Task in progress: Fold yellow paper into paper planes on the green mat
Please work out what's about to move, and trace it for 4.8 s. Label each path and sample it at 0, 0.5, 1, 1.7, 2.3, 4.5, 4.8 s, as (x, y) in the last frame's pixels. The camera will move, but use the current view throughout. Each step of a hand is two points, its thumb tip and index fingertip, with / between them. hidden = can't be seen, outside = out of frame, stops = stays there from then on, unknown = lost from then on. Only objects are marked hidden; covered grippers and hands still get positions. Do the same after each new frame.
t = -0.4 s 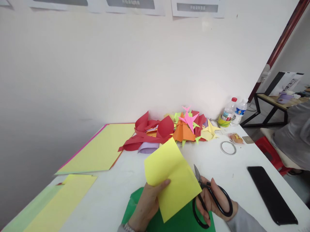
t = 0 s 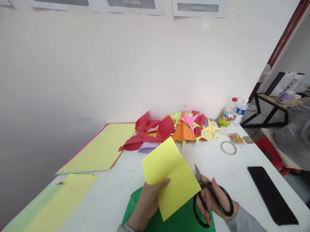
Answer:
yellow paper square: (171, 178) (170, 177) (170, 181) (167, 181) (169, 181) (164, 177) (164, 178)
left hand: (170, 179)/(165, 165) (169, 179)/(164, 166) (159, 174)/(159, 165) (162, 174)/(157, 163) (165, 175)/(160, 164) (161, 174)/(152, 162) (161, 174)/(153, 162)
right hand: (213, 176)/(189, 175) (213, 176)/(189, 174) (214, 180)/(197, 198) (214, 181)/(190, 176) (213, 182)/(191, 174) unknown

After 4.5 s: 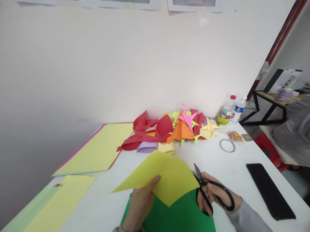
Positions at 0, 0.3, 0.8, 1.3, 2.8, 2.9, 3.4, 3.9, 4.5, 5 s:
yellow paper square: (162, 176) (163, 177) (167, 180) (168, 180) (168, 181) (168, 181) (173, 184) (174, 184) (173, 183) (179, 186)
left hand: (159, 173)/(150, 161) (160, 174)/(151, 162) (163, 174)/(157, 162) (164, 174)/(159, 164) (165, 175)/(160, 164) (165, 175)/(160, 164) (172, 179)/(168, 168) (170, 177)/(166, 168) (169, 176)/(165, 167) (174, 179)/(171, 170)

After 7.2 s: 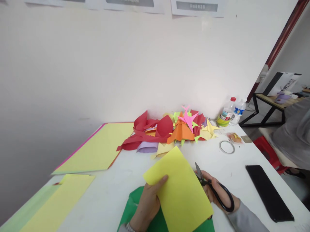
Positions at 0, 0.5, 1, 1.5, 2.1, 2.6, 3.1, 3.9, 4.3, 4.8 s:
yellow paper square: (180, 190) (183, 192) (181, 191) (186, 194) (183, 193) (185, 195) (185, 196) stops
left hand: (169, 176)/(167, 167) (172, 178)/(171, 170) (169, 177)/(167, 167) (174, 180)/(173, 174) (172, 179)/(169, 169) (168, 176)/(171, 174) (169, 180)/(172, 177) (172, 179)/(171, 171) (173, 179)/(172, 173) (176, 182)/(174, 175)

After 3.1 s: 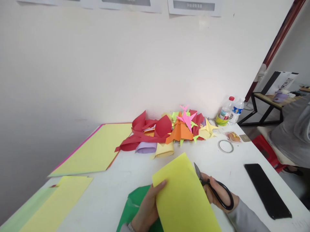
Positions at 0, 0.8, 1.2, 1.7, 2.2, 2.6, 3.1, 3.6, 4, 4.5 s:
left hand: (168, 180)/(171, 177) (171, 179)/(170, 171) (172, 179)/(171, 173) (174, 182)/(173, 175) (171, 180)/(171, 176) (171, 177)/(173, 178) (175, 180)/(178, 180) stops
right hand: (209, 176)/(192, 179) (211, 172)/(192, 173) (211, 172)/(192, 175) (211, 171)/(193, 172) (211, 171)/(193, 172) (210, 172)/(192, 174) (210, 171)/(194, 171) (211, 172)/(195, 172) (212, 171)/(194, 168) (213, 170)/(193, 168)

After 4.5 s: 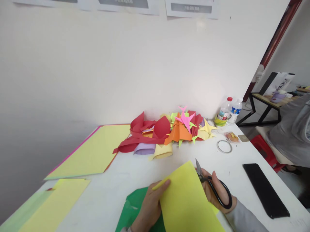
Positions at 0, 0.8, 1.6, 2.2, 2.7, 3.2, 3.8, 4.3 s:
black-handled scissors: (208, 182) (209, 181) (209, 181) (209, 180) (222, 164) (225, 154) (227, 146) (225, 150)
yellow paper square: (186, 199) (189, 200) (187, 200) (187, 201) (184, 196) (179, 195) (176, 192) (178, 188)
left hand: (173, 181)/(176, 182) (175, 183)/(179, 185) (174, 182)/(177, 184) (174, 182)/(178, 184) (167, 176)/(171, 178) (162, 174)/(165, 173) (160, 176)/(161, 173) (159, 173)/(161, 170)
right hand: (212, 171)/(192, 169) (212, 171)/(193, 171) (212, 170)/(192, 169) (212, 170)/(195, 169) (223, 153)/(214, 155) unknown

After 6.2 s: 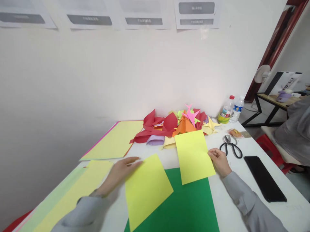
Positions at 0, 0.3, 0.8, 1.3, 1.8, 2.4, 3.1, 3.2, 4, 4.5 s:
yellow paper square: (194, 157) (195, 161) (196, 167) (187, 161) (192, 176) (190, 171) (191, 170) (191, 170) (189, 176) (189, 171)
yellow paper square: (146, 189) (145, 186) (134, 173) stops
left hand: (143, 161)/(138, 159) (154, 194)/(154, 167) (174, 163)/(172, 150) (173, 156)/(174, 155) (175, 164)/(177, 169) (173, 161)/(172, 167) (173, 161)/(172, 166) (172, 161)/(172, 167) (173, 166)/(174, 167) (180, 200)/(182, 176)
right hand: (207, 152)/(209, 154) (209, 153)/(210, 155) (208, 155)/(210, 156) (207, 161)/(208, 160) (207, 155)/(210, 157) (207, 154)/(210, 156) (207, 153)/(210, 156) (207, 153)/(210, 157) (191, 207)/(188, 179) (194, 184)/(193, 186)

